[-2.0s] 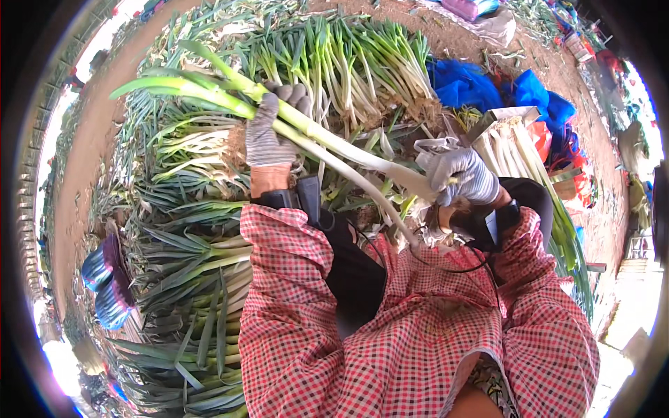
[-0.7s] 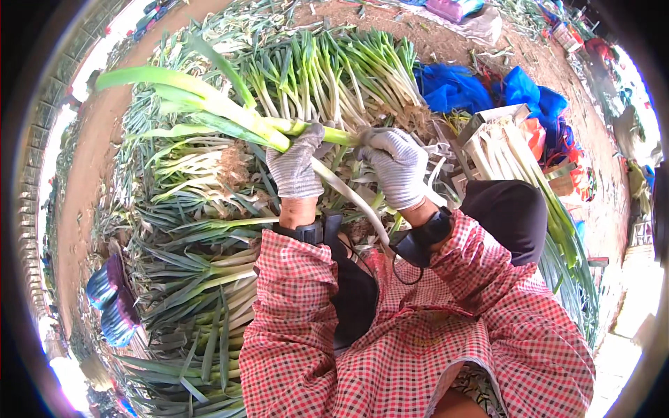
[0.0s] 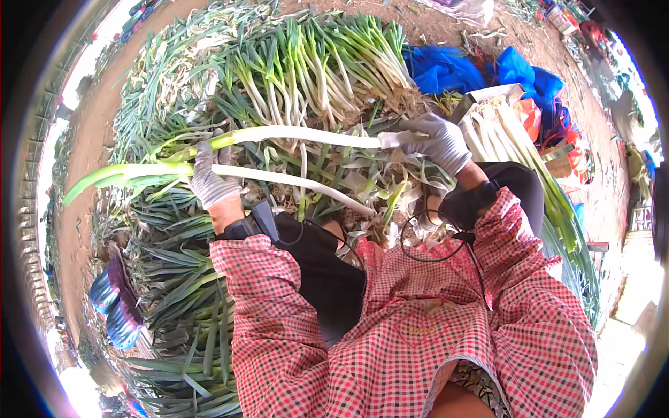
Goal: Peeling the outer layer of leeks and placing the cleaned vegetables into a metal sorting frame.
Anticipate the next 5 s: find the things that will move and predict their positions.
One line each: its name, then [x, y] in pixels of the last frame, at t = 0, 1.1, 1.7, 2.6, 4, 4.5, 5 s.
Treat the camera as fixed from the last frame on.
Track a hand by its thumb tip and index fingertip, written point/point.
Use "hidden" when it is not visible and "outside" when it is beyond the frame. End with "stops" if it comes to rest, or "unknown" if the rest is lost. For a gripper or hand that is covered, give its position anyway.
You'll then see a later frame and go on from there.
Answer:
pair of leeks: [256, 154] [354, 66] [458, 129] [562, 155] [515, 177] hidden hidden
left hand: [198, 142]/[196, 139] [286, 116]/[321, 103] [360, 71]/[354, 73] [504, 88]/[505, 91] [506, 133]/[500, 135] [290, 133]/[286, 133] [297, 133]/[280, 127]
right hand: [404, 150]/[403, 127] [302, 79]/[307, 66] [478, 139]/[461, 98] [592, 213]/[592, 183] [529, 210]/[524, 191] [546, 217]/[541, 202] [555, 221]/[551, 208]

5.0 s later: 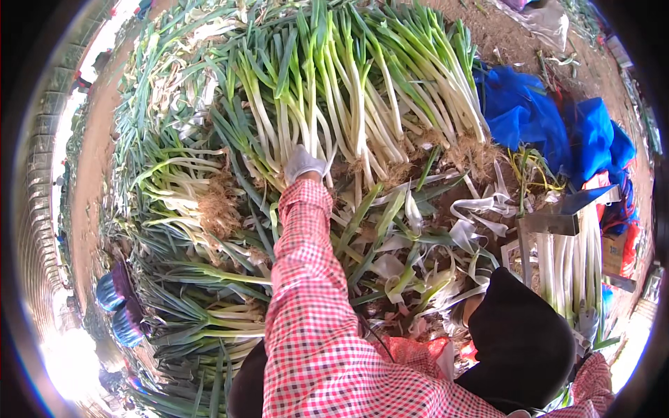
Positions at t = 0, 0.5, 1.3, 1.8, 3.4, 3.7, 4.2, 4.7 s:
pair of leeks: [307, 107] [278, 40] [644, 278] [530, 375] [519, 401] [517, 415] [524, 402] [525, 413]
left hand: [320, 163]/[297, 151] [330, 150]/[334, 129] [323, 244]/[302, 183] [509, 280]/[490, 234] [458, 390]/[435, 364] [468, 395]/[470, 375] outside/[559, 365] outside/[562, 403]
right hand: [584, 313]/[586, 298] [636, 254]/[645, 232] [626, 317]/[632, 297] [504, 390]/[514, 374] [494, 410]/[493, 396] [491, 407]/[492, 393] [498, 393]/[507, 376] [479, 408]/[536, 366]

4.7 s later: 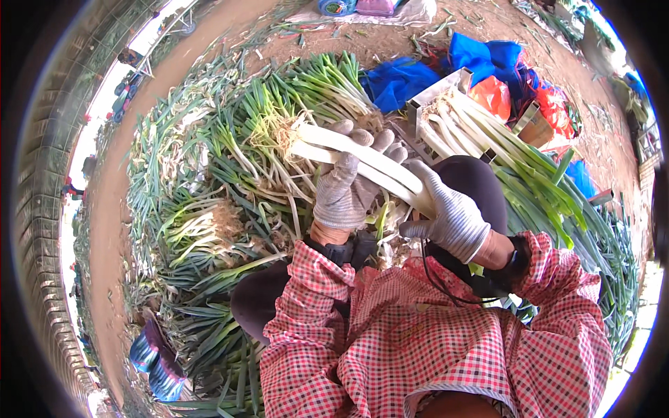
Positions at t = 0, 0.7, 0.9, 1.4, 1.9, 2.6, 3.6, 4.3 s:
pair of leeks: [420, 193] [440, 210] [437, 211] [439, 228] [441, 230] [450, 226] [499, 178] [491, 170]
left hand: [349, 159]/[344, 124] [351, 139]/[345, 120] [338, 135]/[336, 114] [347, 150]/[346, 134] [351, 147]/[349, 136] [342, 133]/[340, 128] [444, 123]/[440, 124] [470, 150]/[476, 128]
right hand: [401, 227]/[413, 172] [374, 173]/[380, 154] [374, 166]/[374, 157] [385, 178]/[393, 172] [388, 194]/[406, 172] [454, 257]/[455, 179] [530, 212]/[515, 185] [512, 198]/[509, 176]

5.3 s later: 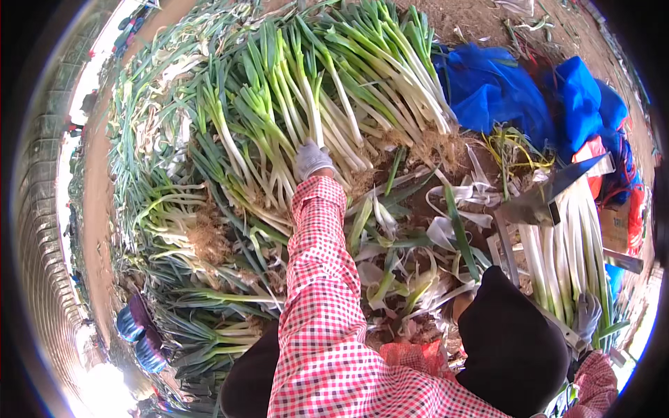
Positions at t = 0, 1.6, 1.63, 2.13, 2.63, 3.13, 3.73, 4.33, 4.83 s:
pair of leeks: [309, 102] hidden hidden [619, 344] [546, 396] [536, 412] [543, 417] outside [547, 401]

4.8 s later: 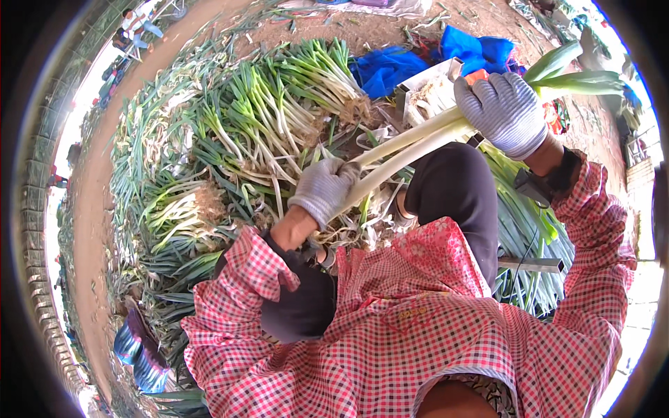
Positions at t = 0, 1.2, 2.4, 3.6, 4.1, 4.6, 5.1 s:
pair of leeks: [439, 131] [458, 131] [446, 152] [453, 158] [450, 176] [476, 138] [465, 151]
left hand: [351, 167]/[344, 177] [319, 155]/[321, 131] [233, 151]/[234, 147] [357, 139]/[359, 129] [337, 167]/[344, 166] [236, 128]/[233, 114] [355, 128]/[352, 99]
right hand: [475, 103]/[466, 84] [506, 135]/[504, 125] [483, 191]/[479, 179] [470, 191]/[473, 175] [459, 196]/[458, 186] [495, 170]/[498, 162] [492, 181]/[494, 171]

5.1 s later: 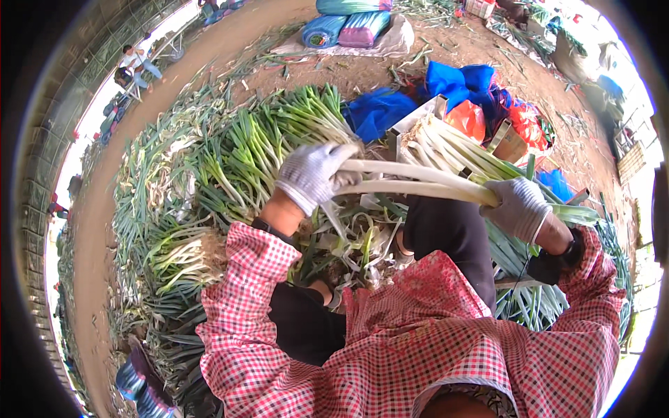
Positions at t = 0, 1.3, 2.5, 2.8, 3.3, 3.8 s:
pair of leeks: [455, 187] [460, 185] [471, 185] [479, 163] [479, 171] [482, 161]
left hand: [354, 177]/[349, 149] [242, 159]/[254, 166] [300, 175]/[313, 178] [334, 211]/[332, 206] [348, 211]/[358, 213] [352, 223]/[360, 226]
right hand: [483, 211]/[484, 201] [503, 180]/[495, 161] [502, 186]/[497, 168] [526, 148]/[515, 119] [526, 147]/[515, 120] [532, 128]/[518, 103]

